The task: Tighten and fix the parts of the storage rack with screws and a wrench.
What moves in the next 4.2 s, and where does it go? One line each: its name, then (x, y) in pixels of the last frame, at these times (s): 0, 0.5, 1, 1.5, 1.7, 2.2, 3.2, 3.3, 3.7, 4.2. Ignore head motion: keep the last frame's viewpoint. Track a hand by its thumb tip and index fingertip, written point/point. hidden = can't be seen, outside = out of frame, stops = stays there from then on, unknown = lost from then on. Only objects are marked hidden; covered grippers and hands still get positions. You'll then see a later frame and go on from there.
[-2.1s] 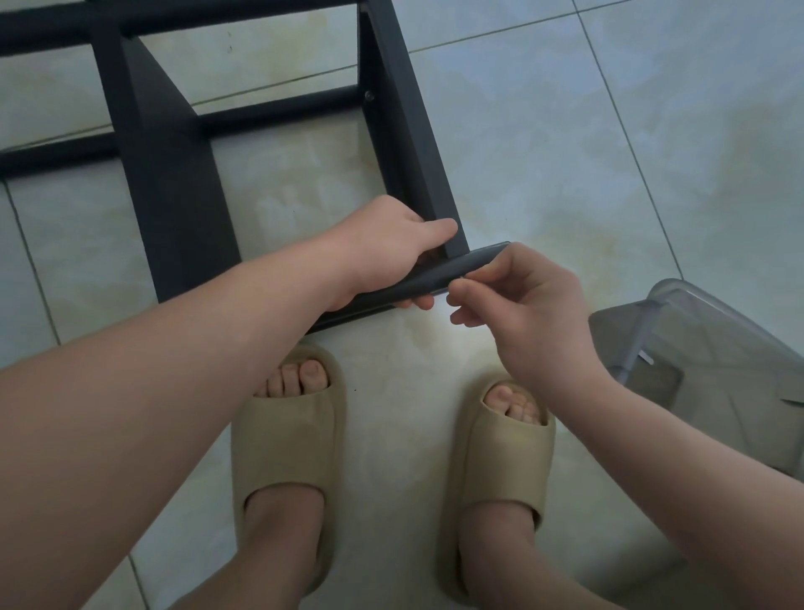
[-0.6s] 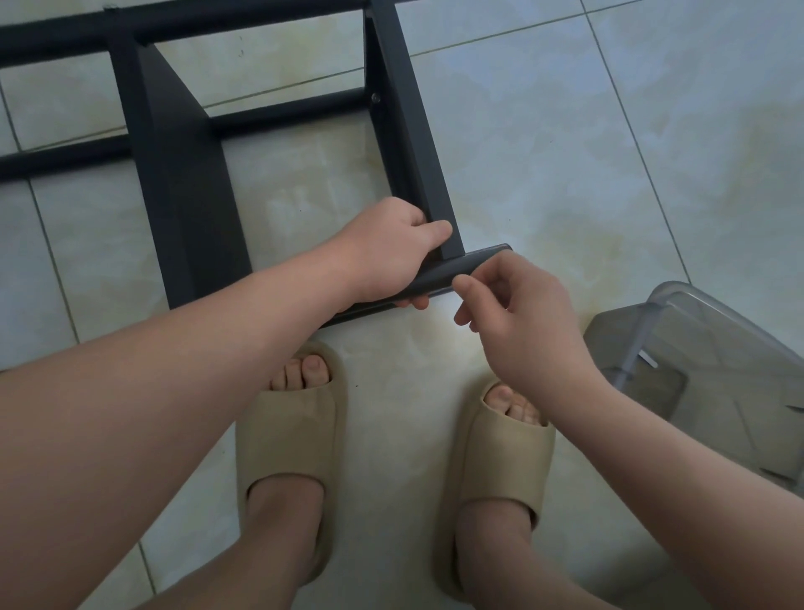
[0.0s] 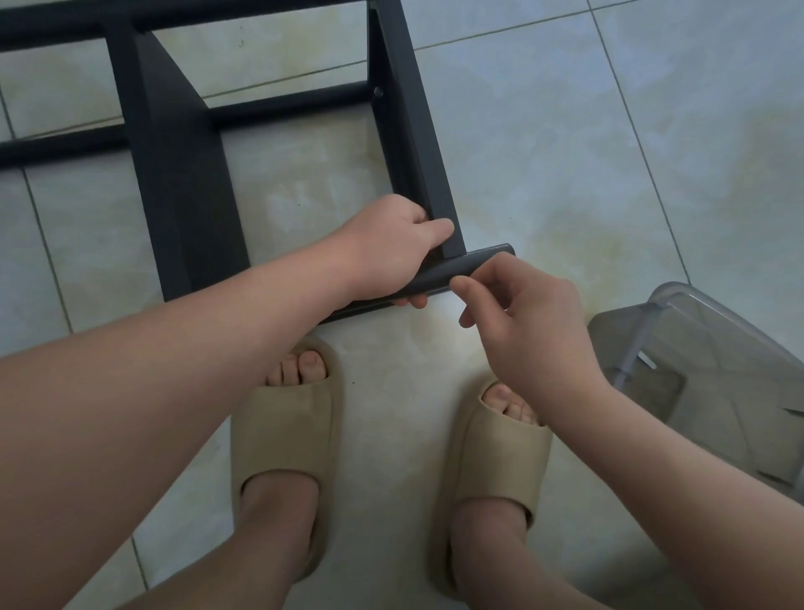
small silver nut: hidden hidden hidden hidden hidden hidden (615, 383) (615, 383) (649, 342) (778, 190)
left hand: (444, 224)/(425, 263) (449, 222)/(428, 264) (445, 225)/(428, 262) (442, 225)/(424, 260) (443, 223)/(424, 252) (442, 226)/(422, 255) (631, 371)/(619, 368) (627, 369)/(634, 374) (628, 372)/(610, 361) (574, 174)/(571, 266)
right hand: (458, 280)/(469, 304) (460, 277)/(452, 308) (455, 284)/(470, 317) (452, 279)/(488, 320) (455, 269)/(468, 312) (457, 274)/(502, 299) (628, 390)/(621, 367) (609, 391)/(604, 373) (612, 380)/(615, 380) (749, 200)/(786, 194)

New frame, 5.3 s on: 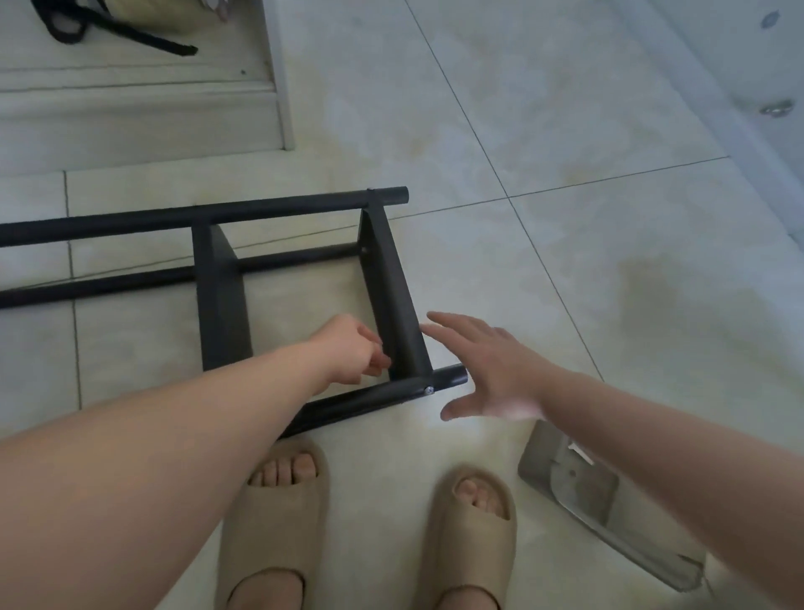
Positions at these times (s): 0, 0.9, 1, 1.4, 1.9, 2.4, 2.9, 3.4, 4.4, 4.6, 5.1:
left hand: (381, 353)/(384, 353) (403, 376)/(411, 377) (404, 375)/(411, 378) (409, 372)/(416, 374) stops
right hand: (437, 413)/(420, 322) (415, 407)/(376, 288) (414, 408)/(375, 291) stops

